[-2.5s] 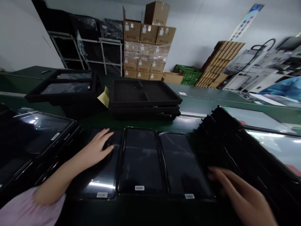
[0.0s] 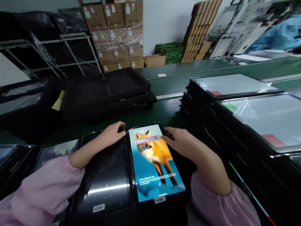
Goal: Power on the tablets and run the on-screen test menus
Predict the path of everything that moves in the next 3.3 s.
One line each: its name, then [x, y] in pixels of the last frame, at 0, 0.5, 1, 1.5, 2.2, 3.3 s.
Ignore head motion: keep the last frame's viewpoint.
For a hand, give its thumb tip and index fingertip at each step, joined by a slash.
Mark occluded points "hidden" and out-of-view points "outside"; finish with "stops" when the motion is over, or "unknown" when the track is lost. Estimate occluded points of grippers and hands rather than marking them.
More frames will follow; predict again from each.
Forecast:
right hand: [162, 135]/[163, 129] [162, 149]/[169, 133] [162, 141]/[167, 134] [118, 198]/[112, 188] [113, 195]/[104, 191] [124, 198]/[106, 194]

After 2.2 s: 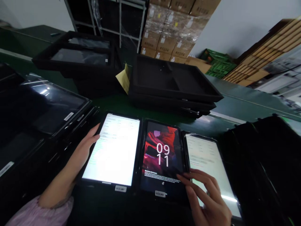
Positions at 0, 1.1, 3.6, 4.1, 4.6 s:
black tablet with barcode sticker: [209, 171] [209, 171] [235, 177] [157, 63] [152, 72]
left hand: [101, 133]/[101, 125] [99, 132]/[100, 124] [97, 134]/[100, 125] [95, 136]/[101, 126] [93, 135]/[102, 128]
right hand: [188, 186]/[178, 177] [201, 194]/[190, 184] [298, 203]/[291, 183] [175, 56]/[175, 59] [182, 140]/[184, 145]

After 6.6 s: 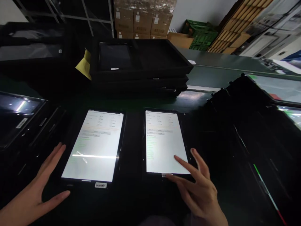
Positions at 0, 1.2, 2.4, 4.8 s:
left hand: [69, 180]/[61, 147] [69, 165]/[68, 146] [70, 168]/[71, 148] unknown
right hand: [179, 179]/[166, 176] [161, 176]/[151, 173] [178, 171]/[168, 167] [163, 145]/[155, 143]

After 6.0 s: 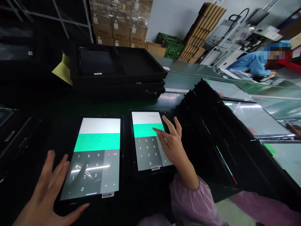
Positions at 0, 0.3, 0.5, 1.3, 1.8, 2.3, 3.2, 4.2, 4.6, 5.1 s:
black tablet with barcode sticker: [95, 156] [95, 156] [95, 156] [92, 151] stops
right hand: [159, 133]/[154, 130] [152, 139]/[144, 136] [128, 154]/[124, 151] [107, 144]/[113, 139] [107, 142]/[105, 136] [102, 148]/[99, 142] [104, 145]/[101, 138] [143, 126]/[140, 123] [151, 126]/[146, 119] [132, 138]/[125, 131]

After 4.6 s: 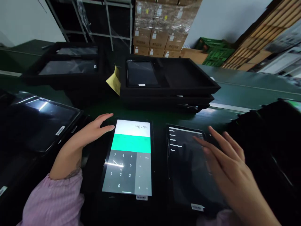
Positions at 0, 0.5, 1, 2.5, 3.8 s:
left hand: [116, 124]/[112, 114] [119, 124]/[114, 115] [118, 124]/[114, 115] [102, 119]/[100, 109] [117, 151]/[116, 118]
right hand: [205, 151]/[194, 138] [178, 159]/[169, 147] [154, 167]/[144, 158] [145, 152]/[142, 145] [147, 152]/[143, 145]

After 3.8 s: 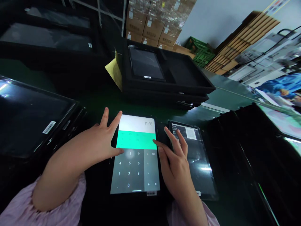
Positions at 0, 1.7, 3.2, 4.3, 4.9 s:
left hand: [122, 149]/[120, 111] [117, 123]/[110, 111] [118, 122]/[113, 113] [129, 127]/[112, 105] [123, 115]/[115, 105]
right hand: [159, 149]/[151, 142] [235, 155]/[223, 150] [194, 153]/[181, 154] [212, 142]/[200, 135] [202, 141]/[191, 132]

